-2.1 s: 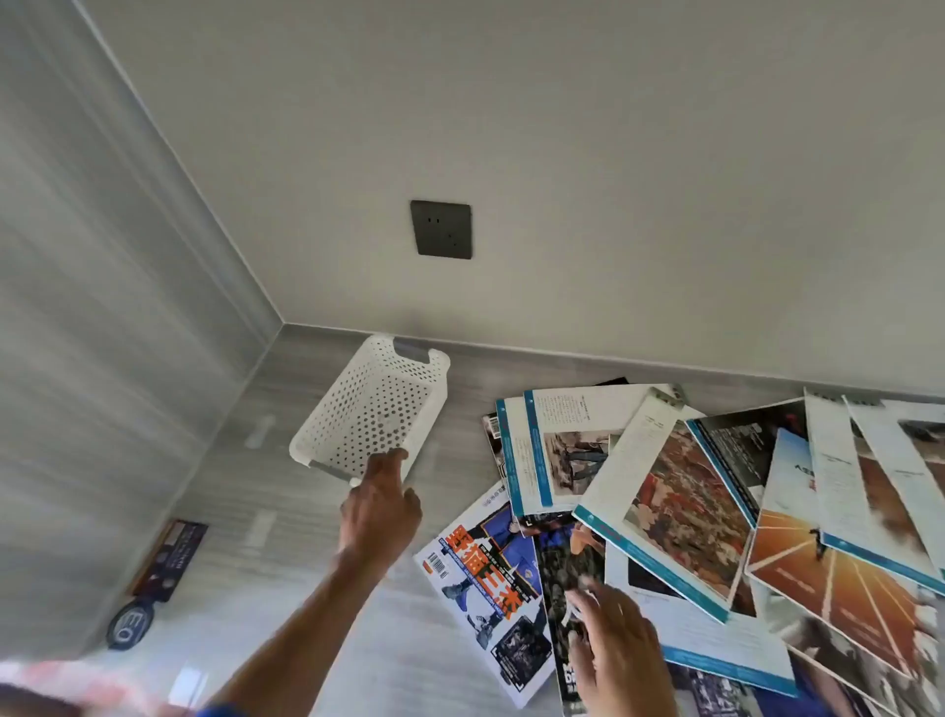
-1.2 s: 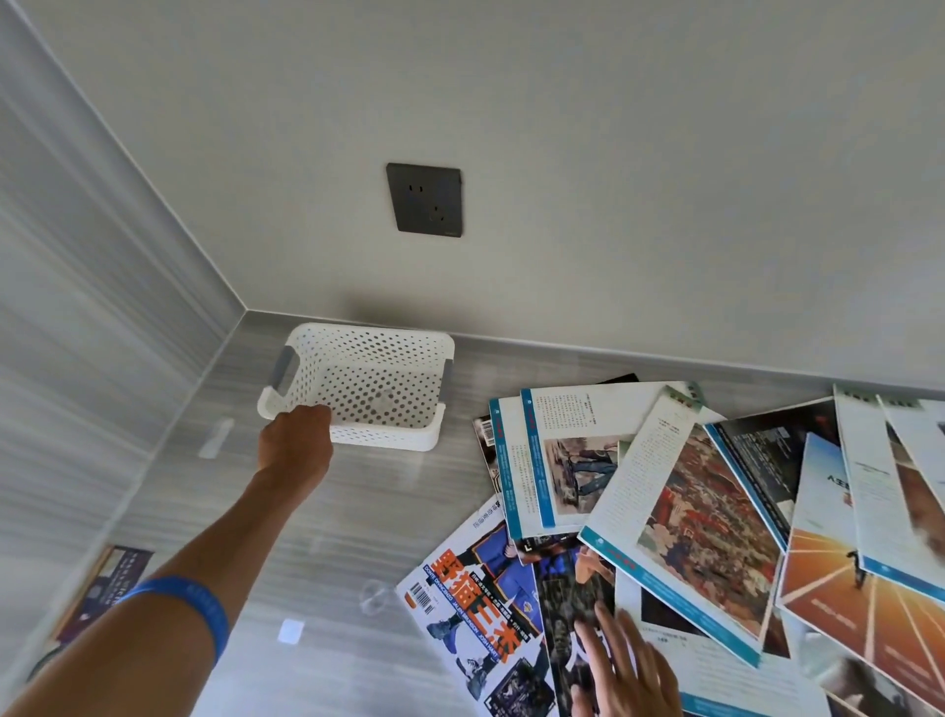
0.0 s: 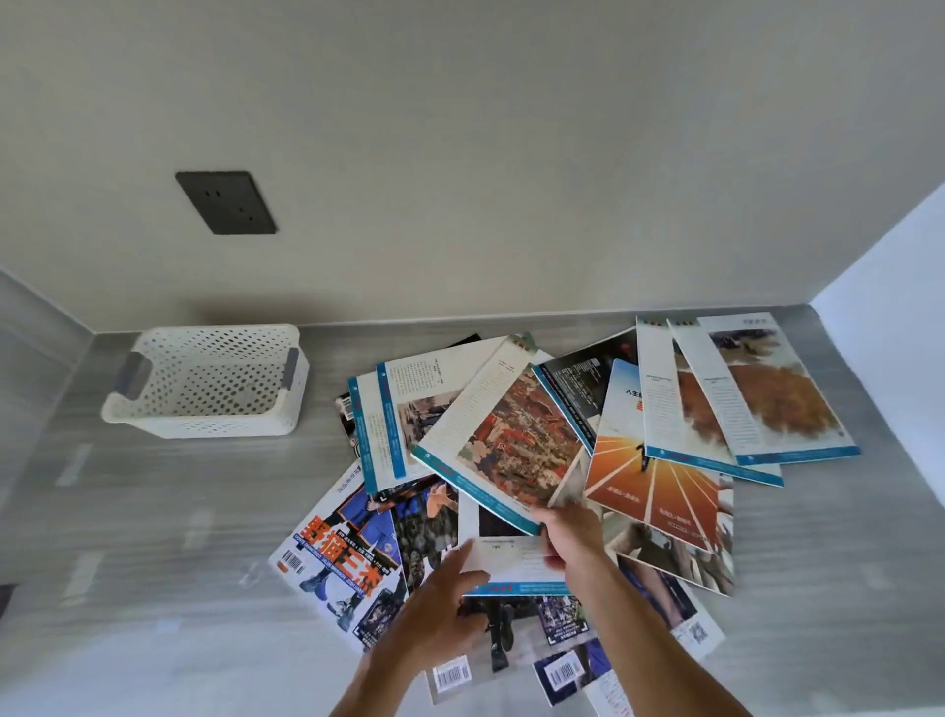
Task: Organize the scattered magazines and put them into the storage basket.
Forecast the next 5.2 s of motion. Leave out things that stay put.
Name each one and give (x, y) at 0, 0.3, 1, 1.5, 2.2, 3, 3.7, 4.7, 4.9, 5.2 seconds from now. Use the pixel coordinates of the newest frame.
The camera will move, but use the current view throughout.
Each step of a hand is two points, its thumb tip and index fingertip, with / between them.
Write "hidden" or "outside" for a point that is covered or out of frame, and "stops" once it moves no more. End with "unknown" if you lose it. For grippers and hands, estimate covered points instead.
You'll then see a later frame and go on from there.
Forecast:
white and pink magazine: (505, 433) (458, 459) (245, 473) (165, 289) (195, 335) (206, 319) stops
magazine with green lotus cover: (509, 554) (509, 554) (509, 554) (509, 554) (509, 554) (519, 494) (366, 507) (149, 432) (132, 306) (193, 315)
left hand: (474, 597)/(483, 558) (466, 502)/(440, 470) (149, 514)/(176, 470) (60, 312)/(73, 295) (125, 368)/(133, 358) (476, 549)/(466, 526) (351, 537)/(347, 496) (55, 484)/(42, 455) (4, 339)/outside (93, 330)/(101, 319)
right hand: (529, 505)/(537, 517) (465, 525)/(469, 517) (321, 497)/(329, 467) (229, 307)/(216, 307) (234, 369)/(230, 345) (528, 604)/(534, 549) (389, 497)/(373, 480) (232, 442)/(203, 435) (215, 325)/(196, 316) (251, 334)/(235, 320)

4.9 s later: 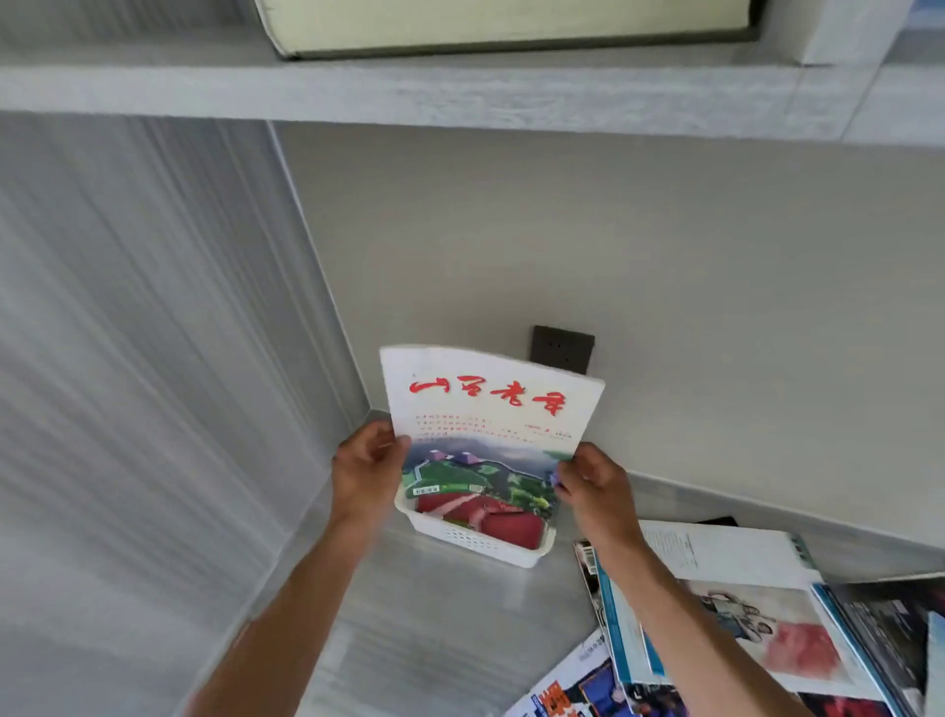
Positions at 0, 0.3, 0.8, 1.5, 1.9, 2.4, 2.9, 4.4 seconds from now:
magazine with green lotus cover: (484, 432) (493, 435) (492, 449) (492, 449) (492, 449) (492, 449) (492, 449) hidden
magazine with purple night scene cover: (753, 609) (753, 609) (753, 609) (697, 671) (696, 691) (684, 664) (497, 608) (499, 452)
magazine with green lotus cover: (620, 628) (620, 628) (620, 628) (620, 628) (620, 628) (620, 628) (620, 628) (700, 630)
left hand: (406, 443)/(412, 438) (430, 434)/(441, 427) (478, 571)/(489, 546) outside/(712, 706) outside outside (422, 612)/(438, 586) (578, 665)/(593, 631)
right hand: (555, 472)/(548, 462) (551, 472)/(537, 455) (603, 601)/(607, 566) outside outside outside/(761, 713) (578, 639)/(568, 622) outside/(664, 659)

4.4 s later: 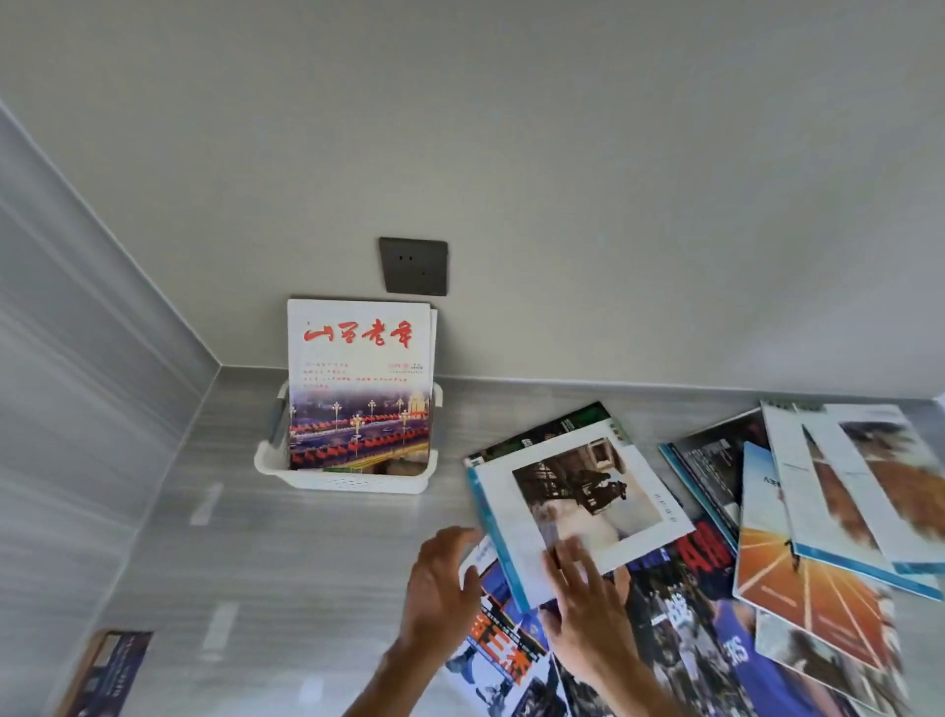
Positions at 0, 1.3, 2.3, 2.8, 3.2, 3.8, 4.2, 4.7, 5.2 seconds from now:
magazine with green lotus cover: (576, 506) (515, 556) (344, 390) (357, 392) (354, 383) stops
white NBA magazine with blue title: (664, 628) (664, 628) (664, 628) (664, 628) (664, 628) (670, 665) (709, 708) (549, 653) (412, 575)
left hand: (468, 569)/(479, 535) (419, 658)/(448, 645) (206, 397)/(213, 393) (267, 380)/(261, 364) (416, 564)/(423, 524) (587, 678)/(602, 630) (687, 639)/(663, 622) (471, 633)/(476, 596) (331, 590)/(343, 576)
right hand: (540, 601)/(547, 539) (570, 630)/(570, 577) (403, 396)/(386, 385) (409, 399)/(422, 363) (563, 639)/(561, 577) (705, 707)/(734, 660) (656, 707)/outside (587, 636)/(581, 587) (508, 591)/(509, 618)

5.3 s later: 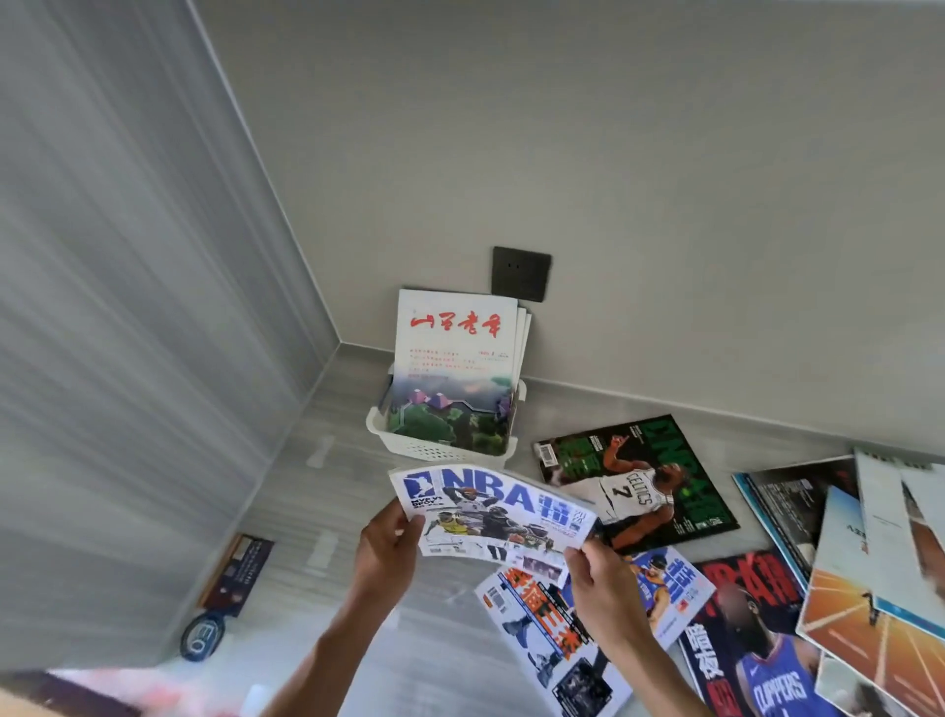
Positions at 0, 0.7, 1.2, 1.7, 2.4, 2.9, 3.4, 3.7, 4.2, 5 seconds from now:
white NBA magazine with blue title: (492, 517) (432, 356) (454, 372) (454, 372) (454, 372) (454, 372) (454, 372) (454, 372) (454, 372) hidden
NBA magazine with green Celtics cover: (635, 485) (635, 485) (635, 485) (583, 569) (572, 554) (554, 571) (477, 442) (446, 346) (442, 370) (462, 373)
NBA magazine with navy Wolves cover and Knicks back: (561, 628) (561, 628) (561, 628) (561, 628) (561, 628) (561, 628) (561, 628) (561, 628) (561, 628) (592, 605)
left hand: (417, 513)/(430, 501) (369, 355)/(384, 344) (446, 458)/(448, 425) (581, 622)/(585, 584) (568, 601)/(586, 597) (477, 589)/(470, 590) (413, 452)/(417, 423) (383, 352)/(390, 336) (381, 362)/(385, 357) (529, 632)/(533, 602)
right hand: (565, 546)/(565, 569) (501, 356)/(486, 365) (563, 504)/(567, 473) (614, 703)/(571, 651) (689, 705)/(676, 689) (619, 601)/(615, 586) (550, 432)/(547, 436) (516, 351)/(509, 340) (500, 362)/(495, 349) (636, 675)/(659, 652)

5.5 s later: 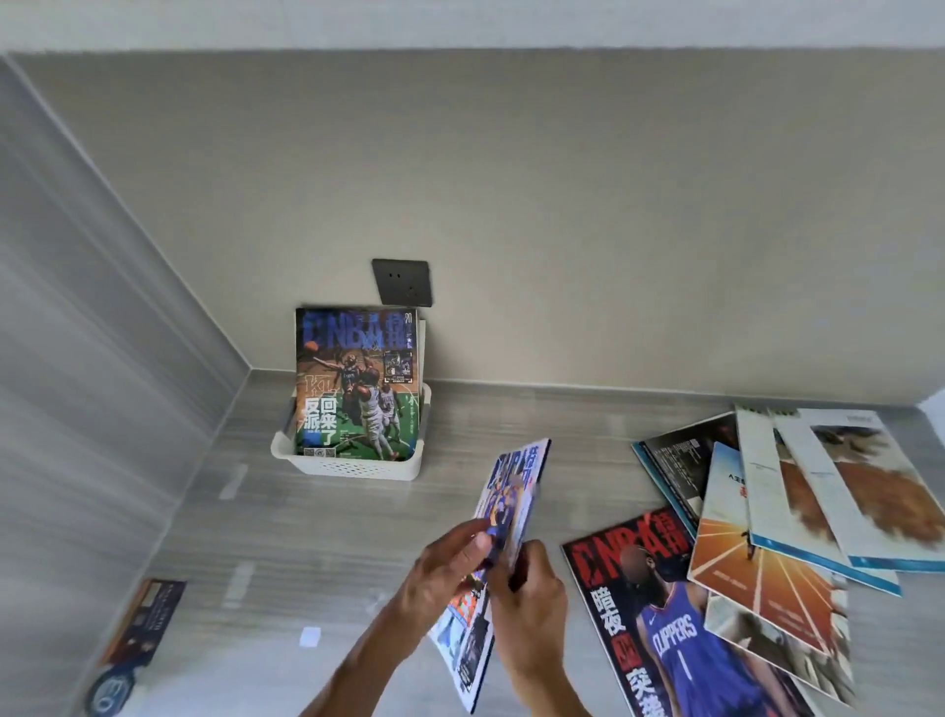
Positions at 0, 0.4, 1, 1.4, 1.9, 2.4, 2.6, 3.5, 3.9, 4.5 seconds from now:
NBA magazine with navy Wolves cover and Knicks back: (495, 562) (502, 532) (483, 555) (444, 529) (341, 367) (359, 377) stops
NBA magazine with Clippers cover: (664, 621) (664, 621) (664, 621) (664, 621) (664, 621) (664, 621) (664, 621) (698, 637) (686, 651) (547, 595)
left hand: (497, 550)/(493, 548) (473, 541)/(477, 541) (422, 563)/(429, 552) (357, 542)/(366, 543) (273, 371)/(277, 354) (317, 444)/(307, 416) (390, 516)/(381, 478) (618, 705)/(639, 644) (622, 669)/(630, 649) (531, 586)/(539, 561)
right hand: (494, 557)/(504, 571) (536, 573)/(569, 508) (540, 581)/(533, 570) (509, 554)/(503, 559) (397, 375)/(388, 374) (456, 483)/(460, 464) (499, 566)/(503, 548) (746, 704)/(785, 669) outside (561, 655)/(572, 605)

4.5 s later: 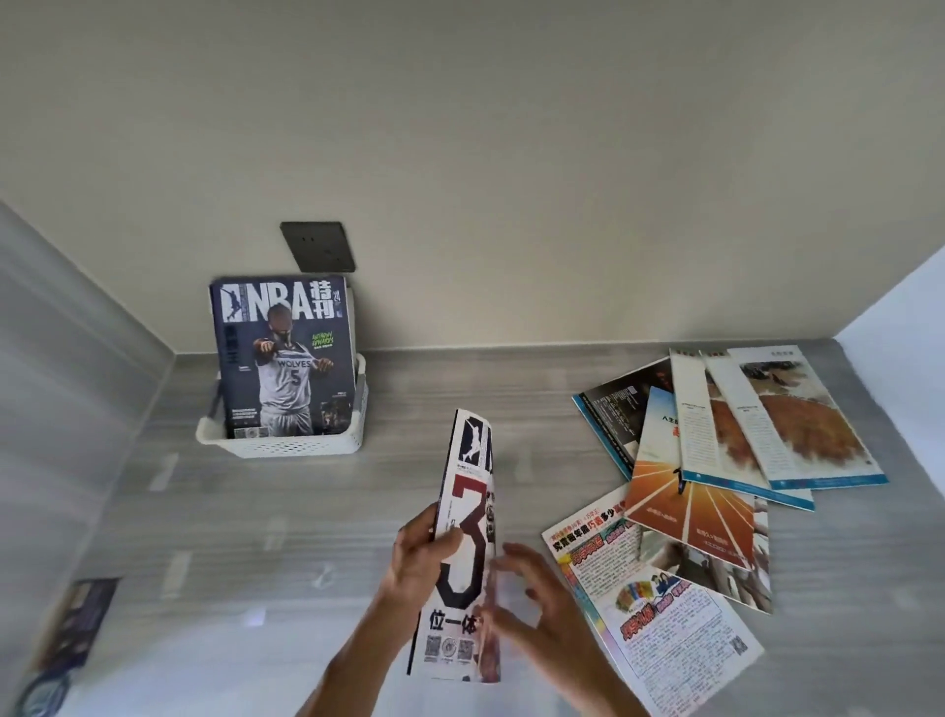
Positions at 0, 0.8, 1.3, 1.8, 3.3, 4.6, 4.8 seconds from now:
NBA magazine with Clippers cover: (462, 547) (388, 484) (404, 495) (293, 395) (281, 356) stops
small magazine with red title: (653, 603) (653, 603) (653, 603) (653, 603) (653, 603) (504, 497) (458, 499)
left hand: (460, 541)/(469, 516) (329, 501)/(326, 480) (321, 501)/(332, 489) (204, 393)/(202, 381) (386, 494)/(393, 446) (515, 536)/(511, 510) (441, 522)/(443, 492)
right hand: (488, 602)/(501, 555) (449, 484)/(440, 464) (457, 503)/(450, 507) (363, 395)/(347, 391) (491, 557)/(494, 530) (494, 625)/(494, 549) (434, 613)/(450, 537)

